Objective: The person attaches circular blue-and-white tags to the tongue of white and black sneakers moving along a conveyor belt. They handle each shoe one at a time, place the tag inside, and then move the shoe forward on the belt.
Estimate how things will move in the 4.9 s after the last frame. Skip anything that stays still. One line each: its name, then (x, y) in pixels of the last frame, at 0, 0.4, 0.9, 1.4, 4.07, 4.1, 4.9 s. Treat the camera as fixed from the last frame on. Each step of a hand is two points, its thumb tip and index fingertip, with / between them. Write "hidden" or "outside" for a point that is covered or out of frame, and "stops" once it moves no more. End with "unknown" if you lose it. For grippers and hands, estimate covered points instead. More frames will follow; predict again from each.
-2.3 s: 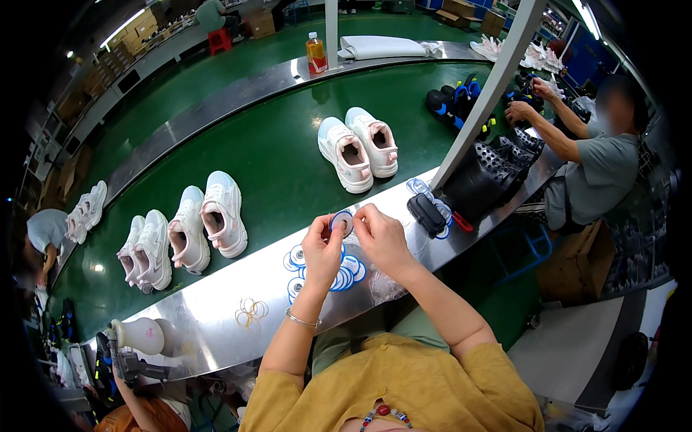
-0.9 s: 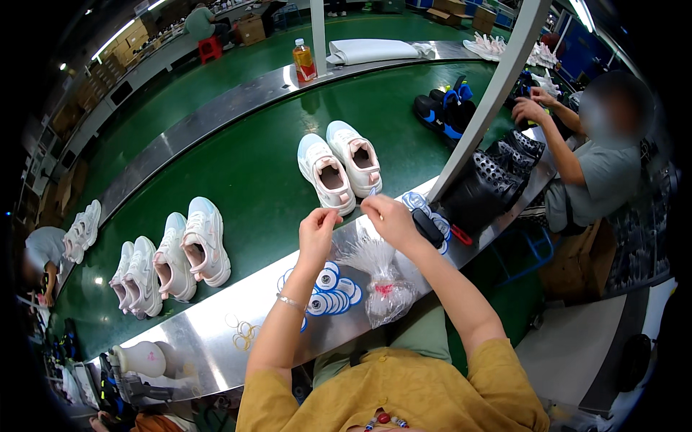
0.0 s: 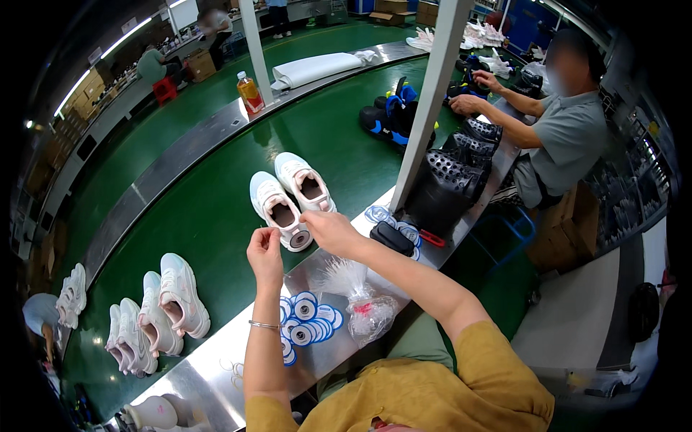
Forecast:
left hand: (279, 230)/(280, 232) (285, 228)/(288, 229) (226, 249)/(229, 251) (214, 270)/(217, 269) (228, 282)/(227, 271) (226, 282)/(226, 272) (232, 316)/(237, 312)
right hand: (308, 224)/(307, 222) (296, 223)/(296, 221) (283, 252)/(284, 250) (253, 274)/(259, 273) (234, 282)/(236, 281) (235, 282)/(237, 281) (227, 305)/(227, 304)

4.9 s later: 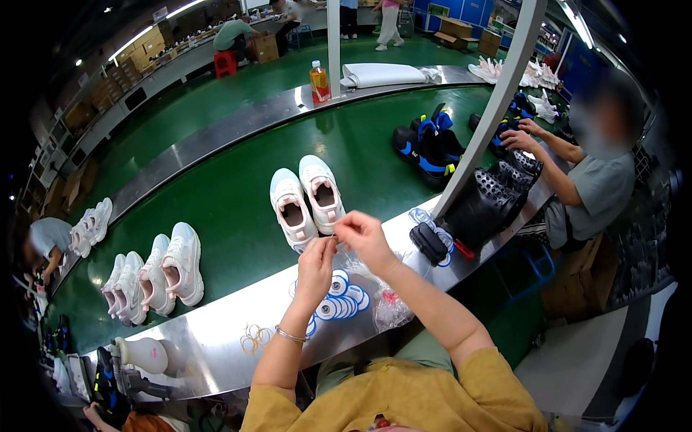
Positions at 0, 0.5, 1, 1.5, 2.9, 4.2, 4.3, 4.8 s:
round blue-and-white tag: hidden hidden (355, 270) (354, 274) (361, 263) (368, 262) (368, 259) (423, 215)
left hand: (333, 243)/(336, 242) (357, 259)/(360, 255) (353, 267)/(349, 261) (354, 273)/(347, 269) (370, 255)/(369, 252) (360, 251)/(357, 256) (362, 245)/(359, 250) (380, 200)/(379, 195)
right hand: (337, 229)/(335, 230) (413, 216)/(412, 218) (407, 249)/(406, 252) (399, 253)/(399, 256) (376, 254)/(378, 253) (373, 259)/(376, 259) (374, 254)/(377, 253) (423, 211)/(423, 215)

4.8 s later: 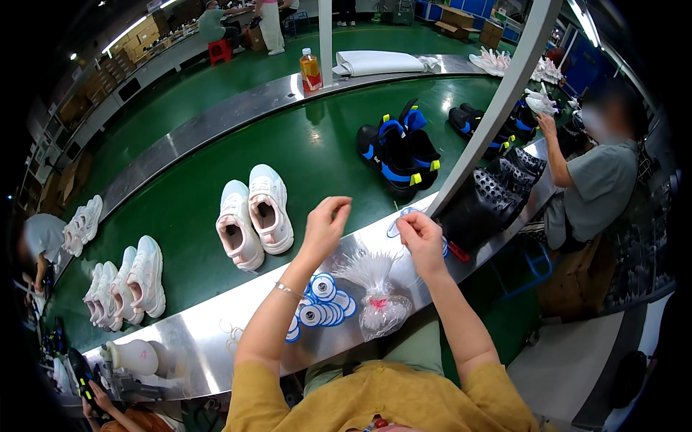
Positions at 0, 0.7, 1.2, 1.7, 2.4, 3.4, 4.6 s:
round blue-and-white tag: (397, 227) (433, 245) (402, 231) (390, 212) hidden (363, 220) hidden
black and blue sneaker: (385, 160) (380, 152) (364, 176) (365, 177) (369, 174) (359, 175) (350, 178)
left hand: (348, 207)/(349, 201) (407, 188)/(402, 177) (361, 207)/(350, 191) (369, 209)/(363, 208) (366, 206)/(367, 206) (358, 193)/(359, 195) (326, 194)/(327, 195)
right hand: (397, 223)/(398, 227) (434, 241)/(434, 243) (400, 227)/(401, 228) (392, 212)/(392, 211) (389, 207)/(389, 206) (371, 194)/(371, 193) (338, 218)/(340, 226)

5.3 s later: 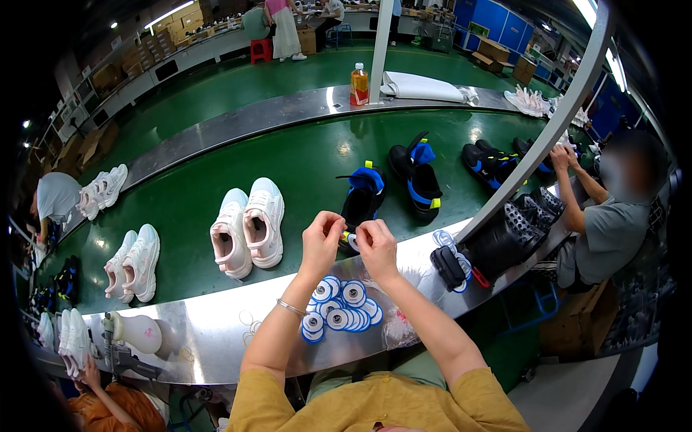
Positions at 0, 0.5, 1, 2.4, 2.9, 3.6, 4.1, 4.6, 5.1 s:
round blue-and-white tag: (355, 242) (352, 233) (300, 249) (303, 244) stops
black and blue sneaker: (362, 200) (365, 191) (321, 203) (319, 204) (304, 200) (311, 199) (326, 203) (328, 202) (320, 204)
left hand: (341, 221)/(343, 220) (348, 223)/(348, 212) (318, 235)/(320, 217) (328, 194)/(337, 186) (307, 204)/(306, 187) (307, 210)/(307, 195) (318, 219)/(318, 202) (324, 227)/(323, 203) (327, 235)/(310, 204)
right hand: (361, 230)/(363, 231) (354, 220)/(355, 221) (323, 235)/(326, 236) (349, 190)/(352, 191) (319, 189)/(319, 186) (321, 211)/(316, 206) (328, 229)/(324, 215) (347, 208)/(348, 196) (349, 225)/(337, 207)

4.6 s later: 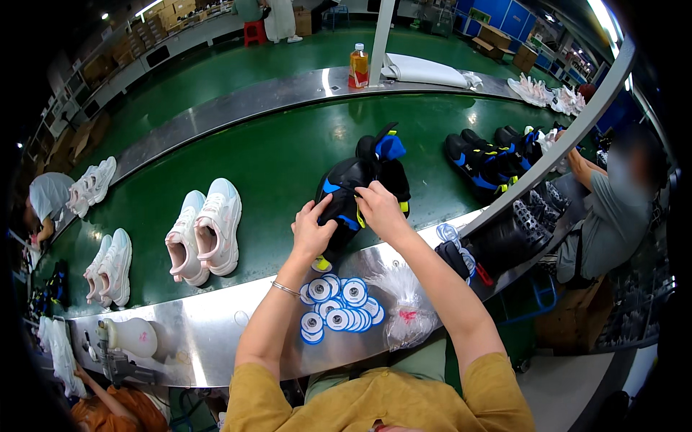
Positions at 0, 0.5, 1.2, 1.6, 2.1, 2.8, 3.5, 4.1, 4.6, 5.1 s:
black and blue sneaker: (342, 202) (334, 204) (332, 202) (298, 207) (257, 231) stops
black and blue sneaker: (391, 175) (391, 175) (391, 175) (386, 170) (367, 187) (362, 193) (367, 194) (369, 193) (352, 189) (333, 190)
left hand: (331, 223)/(329, 196) (334, 231)/(316, 197) (328, 230)/(327, 202) (284, 212)/(281, 203) (337, 187)/(319, 165) (344, 193)/(340, 173) (347, 199)/(339, 172) (354, 193)/(356, 189) (314, 212)/(321, 198) (298, 217)/(302, 204)
right hand: (358, 203)/(358, 190) (360, 222)/(346, 202) (355, 222)/(338, 203) (381, 203)/(384, 191) (370, 183)/(382, 166) (372, 195)/(373, 184) (366, 196)/(357, 182) (395, 184)/(400, 174) (370, 186)/(367, 184) (344, 209)/(341, 206)

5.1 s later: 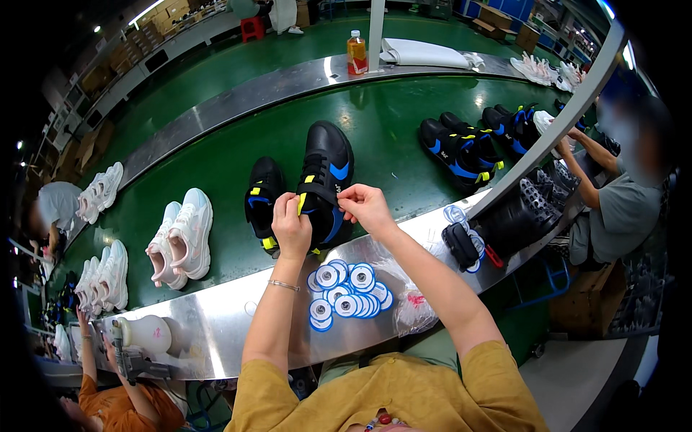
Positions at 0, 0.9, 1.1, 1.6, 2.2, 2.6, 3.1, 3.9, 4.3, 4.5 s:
black and blue sneaker: (324, 184) (318, 195) (319, 197) (310, 212) stops
thin clear plastic tag fastener: hidden hidden hidden hidden hidden hidden (418, 246) (420, 260) (415, 263) (416, 265)
left hand: (297, 211)/(299, 199) (306, 190)/(299, 186) (307, 195)/(297, 189) (324, 266)/(316, 253) (345, 264)/(339, 253) (384, 277)/(383, 266) (430, 300)/(427, 274) (359, 284)/(354, 273) stops
right hand: (341, 200)/(338, 199) (437, 395)/(430, 398) outside outside (509, 427)/(509, 431) (419, 246)/(424, 246) (428, 243)/(426, 242) (425, 257)/(426, 260) (417, 263)/(419, 265) (419, 266)/(420, 267)

